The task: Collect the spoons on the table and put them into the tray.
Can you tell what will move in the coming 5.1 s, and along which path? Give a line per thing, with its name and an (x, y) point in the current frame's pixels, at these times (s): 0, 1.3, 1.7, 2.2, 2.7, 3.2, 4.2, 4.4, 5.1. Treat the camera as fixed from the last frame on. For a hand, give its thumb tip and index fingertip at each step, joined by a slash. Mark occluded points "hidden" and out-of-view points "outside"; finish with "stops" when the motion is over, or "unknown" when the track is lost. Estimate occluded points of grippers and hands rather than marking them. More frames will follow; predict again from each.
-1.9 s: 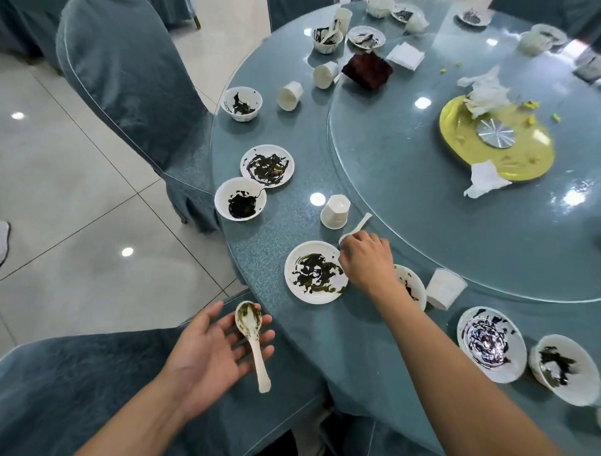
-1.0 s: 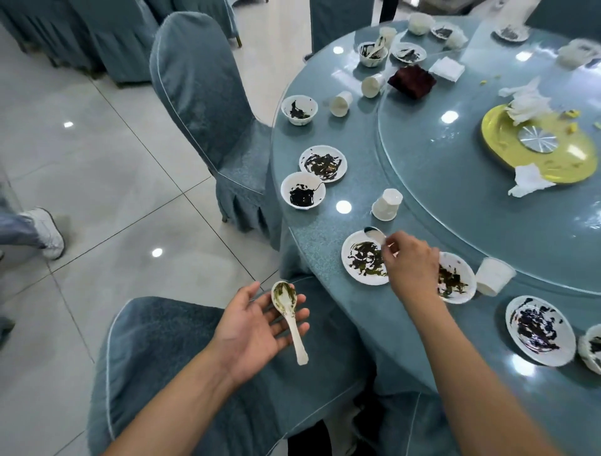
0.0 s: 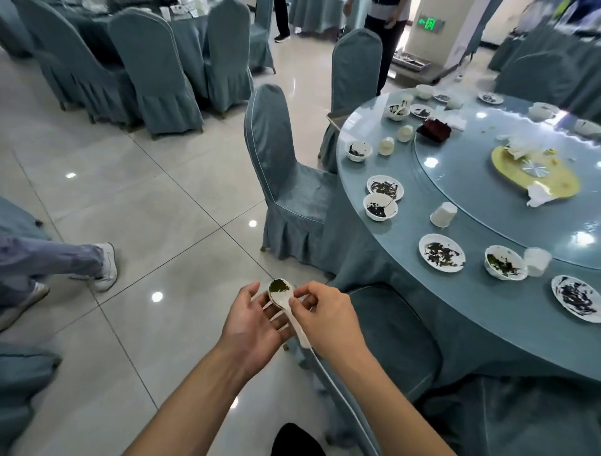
stack of white spoons: (287, 309) (196, 104) (216, 80) (256, 57) (291, 47) (319, 52) (370, 64) (379, 62) (397, 63)
white soup spoon: (285, 304) (194, 99) (215, 76) (256, 53) (290, 42) (320, 47) (372, 59) (380, 57) hidden
white soup spoon: (400, 109) (400, 109) (400, 109) (400, 109) (400, 109) (400, 109) (402, 110) (402, 109) (399, 63)
left hand: (261, 285)/(288, 291) (183, 82)/(200, 99) (208, 62)/(221, 78) (253, 41)/(261, 56) (294, 33)/(297, 47) (325, 40)/(325, 53) (379, 57)/(376, 66) (389, 55)/(385, 65) (407, 56)/(404, 64)
right hand: (293, 297)/(294, 296) (223, 110)/(229, 101) (240, 85)/(246, 80) (276, 67)/(282, 66) (307, 60)/(313, 61) (335, 69)/(341, 71) (397, 110)/(398, 112) (399, 109)/(398, 110) (398, 61)/(398, 62)

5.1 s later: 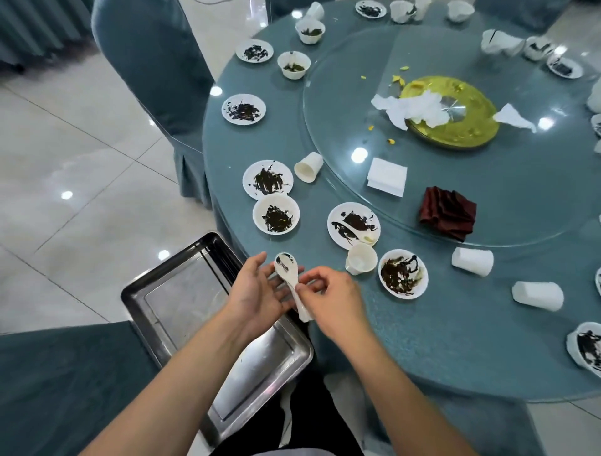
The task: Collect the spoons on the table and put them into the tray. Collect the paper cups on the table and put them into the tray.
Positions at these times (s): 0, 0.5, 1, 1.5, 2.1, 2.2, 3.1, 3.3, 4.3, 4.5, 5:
stack of white spoons: (293, 286) (301, 270) (285, 276) (274, 282) (224, 312) (222, 317) (201, 280) stops
white soup spoon: (291, 280) (299, 268) (284, 274) (272, 280) hidden hidden hidden hidden hidden hidden hidden
white soup spoon: (358, 232) (343, 224) (342, 226) (308, 231) (233, 317) (230, 322) hidden hidden hidden hidden hidden
left hand: (269, 256)/(292, 265) (276, 245)/(298, 255) (257, 254)/(283, 259) (246, 262)/(272, 265) (221, 311)/(231, 305) (220, 317)/(227, 310) (198, 268)/(197, 268) (198, 265)/(195, 265) (225, 290)/(225, 277) (270, 306)/(271, 292) (365, 298)/(357, 268)
right hand: (298, 286)/(301, 284) (354, 222)/(352, 221) (357, 222)/(351, 223) (307, 247)/(306, 241) (231, 317)/(240, 320) (224, 318)/(234, 323) (218, 285)/(215, 277) (216, 281)/(213, 273) (260, 289)/(260, 267) (308, 298)/(310, 274) (418, 314)/(420, 292)

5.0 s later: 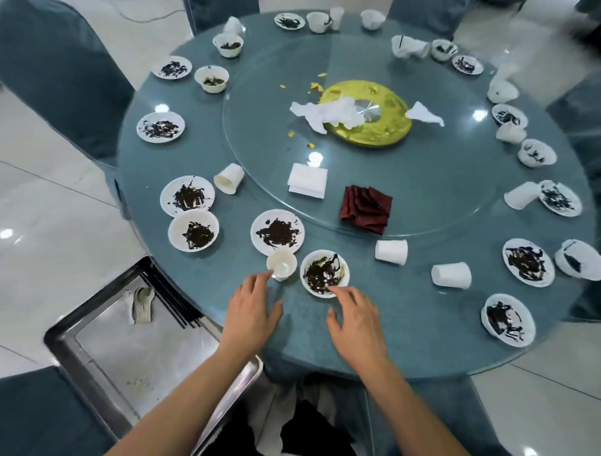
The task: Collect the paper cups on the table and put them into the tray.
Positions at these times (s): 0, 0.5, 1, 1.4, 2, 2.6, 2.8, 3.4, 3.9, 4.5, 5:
white paper cup: (281, 264) (283, 266) (313, 302) (340, 303) (352, 309) (317, 307) (284, 323) outside outside outside outside
white paper cup: (392, 251) (391, 251) (382, 261) (369, 289) (357, 301) (322, 296) (288, 310) hidden hidden hidden hidden
white paper cup: (452, 275) (452, 275) (452, 275) (452, 275) (446, 274) (370, 245) (297, 273) outside outside outside outside
left hand: (279, 304)/(270, 275) (295, 280)/(279, 255) (326, 321)/(307, 289) (360, 320)/(343, 281) (365, 325)/(353, 288) (335, 319)/(316, 289) (306, 330)/(282, 306) outside outside unknown
right hand: (331, 312)/(333, 290) (397, 269)/(401, 240) (386, 280)/(396, 258) (375, 305)/(377, 270) (468, 276)/(480, 275) (391, 259)/(392, 255) (330, 285)/(326, 281) outside outside outside outside

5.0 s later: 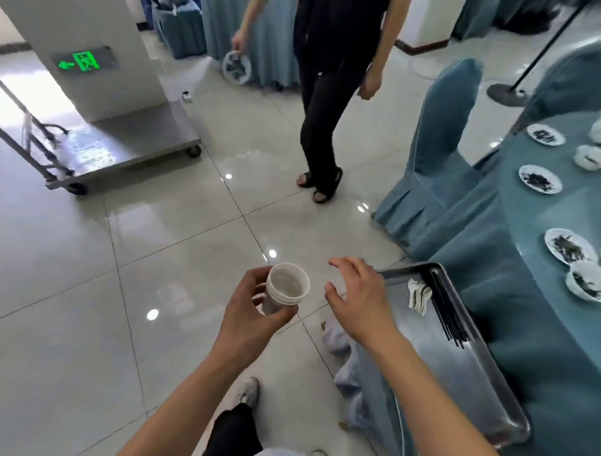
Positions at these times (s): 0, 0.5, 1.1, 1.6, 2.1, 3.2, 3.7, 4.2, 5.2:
white paper cup: (281, 295) (313, 200) (391, 146) (445, 119) (511, 133) (545, 137) (533, 110) (465, 69) (460, 29)
white paper cup: (287, 283) (320, 185) (405, 132) (458, 107) (527, 123) (564, 128) (550, 100) hidden hidden
white paper cup: outside outside outside outside outside outside (581, 115) (480, 63) (469, 27)
left hand: (296, 309)/(280, 274) (320, 213)/(319, 185) (393, 158)/(401, 137) (442, 128)/(455, 114) (503, 141)/(523, 129) (542, 144)/(556, 133) (533, 119)/(545, 106) (468, 76)/(476, 64) (459, 34)/(467, 25)
right hand: (330, 284)/(331, 264) (354, 220)/(365, 207) (419, 179)/(430, 175) (464, 166)/(479, 166) (544, 196)/(562, 198) outside (579, 113)/outside (471, 57)/(486, 52) (478, 45)/(487, 44)

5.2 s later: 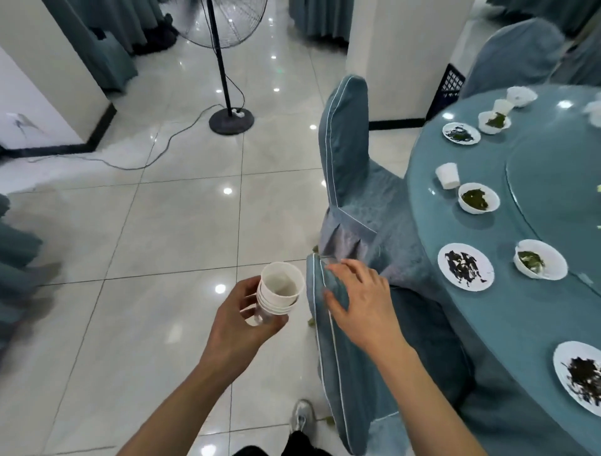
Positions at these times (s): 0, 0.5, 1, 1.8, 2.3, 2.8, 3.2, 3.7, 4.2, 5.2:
white paper cup: (270, 306) (287, 206) (301, 155) (366, 123) (356, 98) (330, 58) (323, 48) (365, 42) (396, 39) (465, 36)
white paper cup: (281, 283) (300, 191) (315, 146) (377, 119) (367, 93) (343, 52) hidden hidden hidden hidden
white paper cup: (448, 175) (448, 175) (448, 175) (442, 172) (425, 180) (368, 39) (340, 33) (379, 46) (410, 43) (476, 44)
left hand: (285, 319)/(269, 281) (295, 217)/(292, 188) (303, 165)/(308, 143) (364, 132)/(372, 116) (355, 106)/(363, 90) (331, 64)/(339, 50) (324, 54)/(331, 42) (364, 48)/(375, 38) (394, 43)/(406, 35) (460, 40)/(476, 33)
right hand: (329, 291)/(331, 268) (334, 213)/(344, 201) (345, 175)/(360, 171) (432, 164)/(455, 161) (417, 168)/(440, 173) (359, 30)/(376, 24) (332, 25)/(347, 19) (386, 11)/(397, 16) (421, 50)/(434, 52) (488, 82)/(502, 85)

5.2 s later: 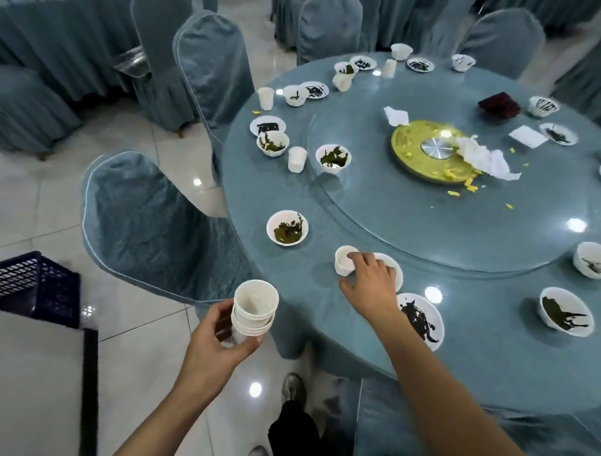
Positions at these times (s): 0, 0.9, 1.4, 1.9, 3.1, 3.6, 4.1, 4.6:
white paper cup: (245, 331) (223, 216) (202, 177) (208, 173) (70, 175) outside (30, 124) (80, 77)
white paper cup: (255, 302) (236, 199) hidden hidden hidden hidden hidden hidden
white paper cup: (346, 260) (279, 177) (230, 176) (230, 178) (117, 172) hidden hidden hidden
white paper cup: (297, 159) (297, 159) (297, 159) (295, 159) (174, 146) (56, 148) (75, 122) (124, 87)
left hand: (261, 344)/(244, 306) (235, 227)/(225, 201) (215, 186)/(210, 164) (218, 182)/(214, 161) (81, 184)/(73, 157) (11, 182)/(5, 162) (39, 127)/(38, 110) (87, 84)/(86, 66)
right hand: (344, 281)/(350, 261) (263, 167)/(279, 153) (204, 155)/(217, 140) (282, 147)/(287, 141) (150, 133)/(148, 129) (13, 129)/(10, 123) (32, 97)/(32, 93) (125, 64)/(132, 58)

